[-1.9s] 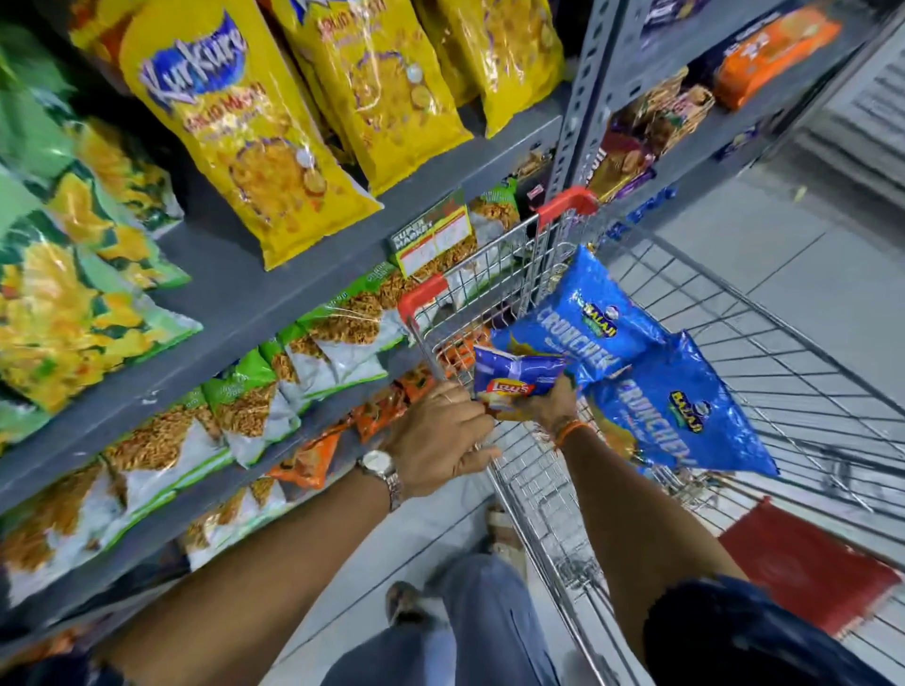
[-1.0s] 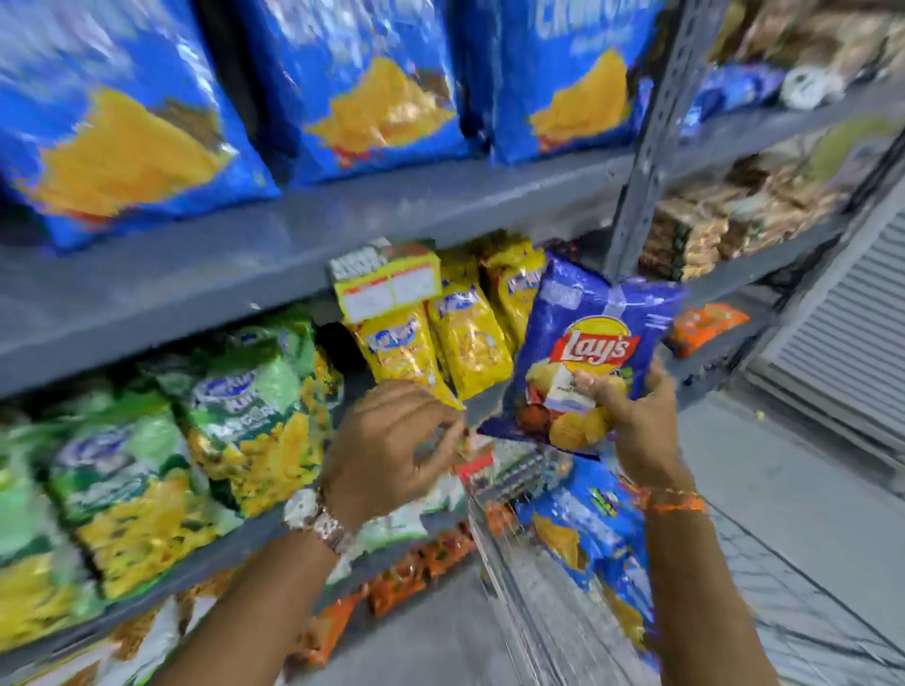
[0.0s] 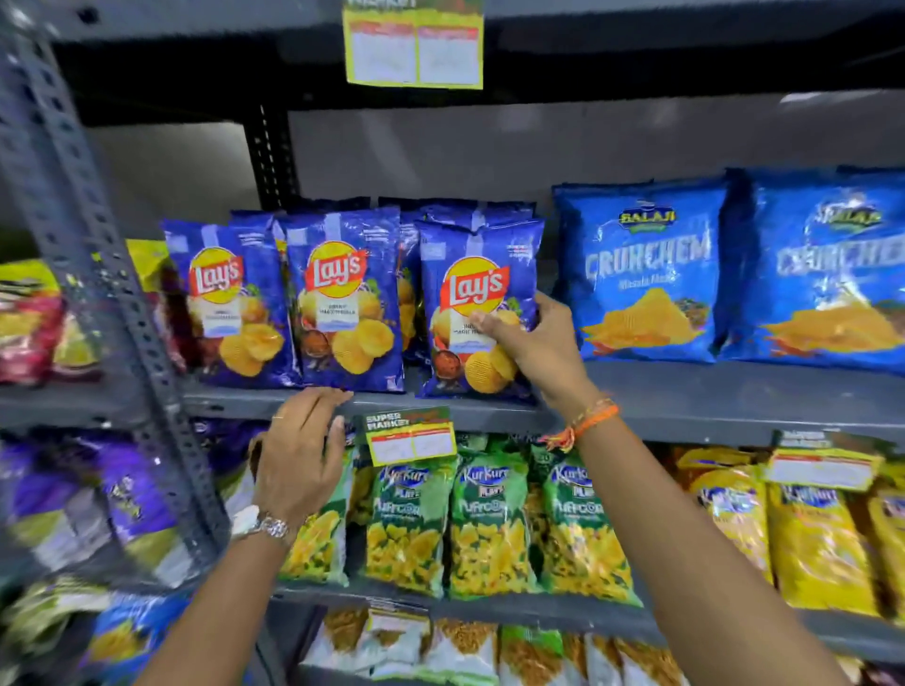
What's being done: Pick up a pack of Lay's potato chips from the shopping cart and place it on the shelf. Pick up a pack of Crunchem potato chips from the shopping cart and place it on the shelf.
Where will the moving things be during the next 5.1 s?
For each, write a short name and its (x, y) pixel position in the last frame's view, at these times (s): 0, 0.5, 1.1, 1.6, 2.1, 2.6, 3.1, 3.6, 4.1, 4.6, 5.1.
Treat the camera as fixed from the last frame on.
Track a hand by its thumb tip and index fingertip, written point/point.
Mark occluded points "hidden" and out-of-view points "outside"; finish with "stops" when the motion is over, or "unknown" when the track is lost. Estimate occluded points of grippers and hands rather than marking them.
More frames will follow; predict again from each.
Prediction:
blue Crunchem chip pack: outside outside outside outside outside outside outside outside outside (872, 295) (830, 303)
left hand: (333, 413)/(341, 398) (325, 426)/(341, 394) (341, 423)/(352, 394) (735, 634)/(749, 594) outside outside outside outside (828, 508)/(787, 450) (723, 432)/(706, 400) (713, 435)/(703, 399)
right hand: (477, 319)/(487, 303) (476, 363)/(505, 323) (540, 350)/(577, 307) outside outside outside outside outside outside outside (904, 304)/outside

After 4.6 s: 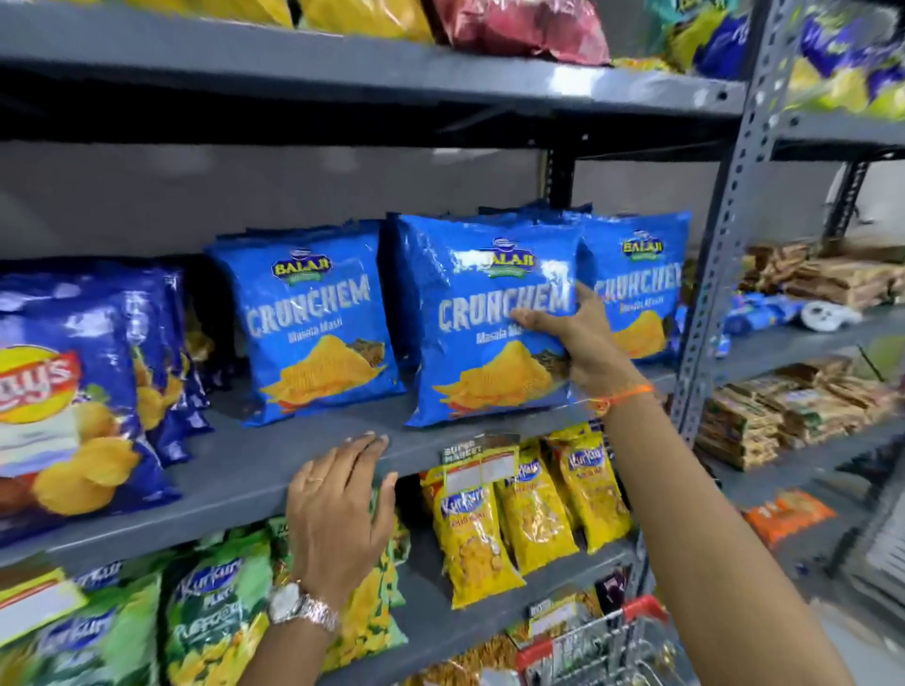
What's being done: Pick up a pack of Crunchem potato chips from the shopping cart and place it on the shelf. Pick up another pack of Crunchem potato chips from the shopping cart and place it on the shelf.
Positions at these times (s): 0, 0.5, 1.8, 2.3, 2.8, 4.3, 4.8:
blue Crunchem chip pack: hidden hidden hidden outside outside (279, 352) (282, 358)
left hand: (387, 472)/(378, 441) (385, 475)/(376, 440) outside outside outside (249, 550)/(240, 498) (240, 551)/(242, 499)

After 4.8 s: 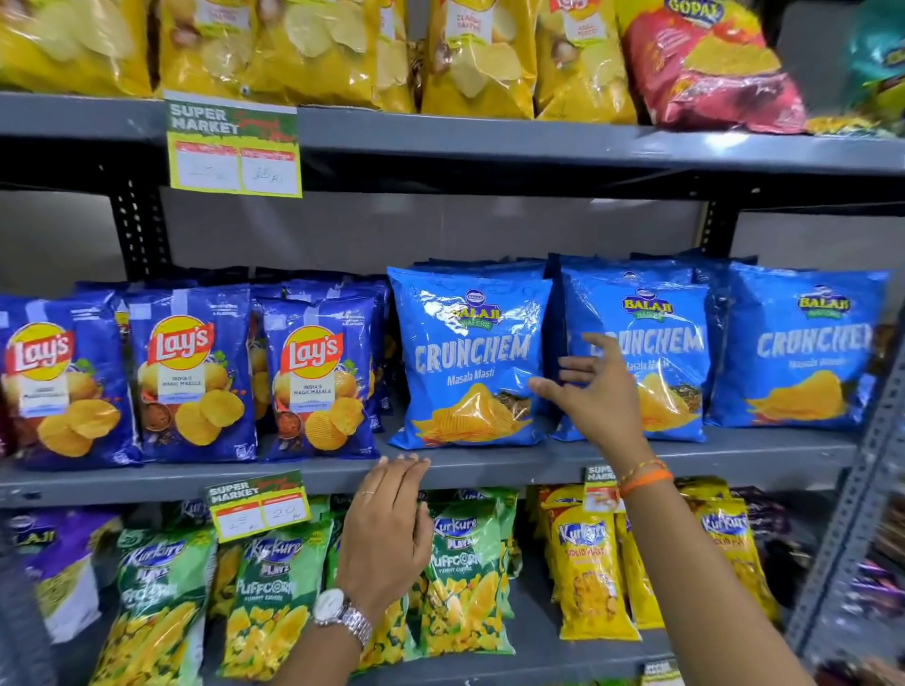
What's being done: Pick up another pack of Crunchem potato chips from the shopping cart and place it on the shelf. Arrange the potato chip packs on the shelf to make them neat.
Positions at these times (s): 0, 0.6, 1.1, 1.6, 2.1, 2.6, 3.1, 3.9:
left hand: (422, 505)/(425, 466) (422, 510)/(425, 470) (423, 508)/(420, 470) (426, 505)/(418, 473) (427, 507)/(418, 472) (425, 514)/(423, 471) (425, 517)/(427, 472) (179, 488)/(201, 471)
right hand: (530, 382)/(579, 340) (564, 411)/(636, 349) (661, 359)/(724, 356) (665, 369)/(700, 344) (674, 358)/(717, 338) (497, 374)/(538, 351) (505, 369)/(543, 348) (296, 421)/(359, 369)

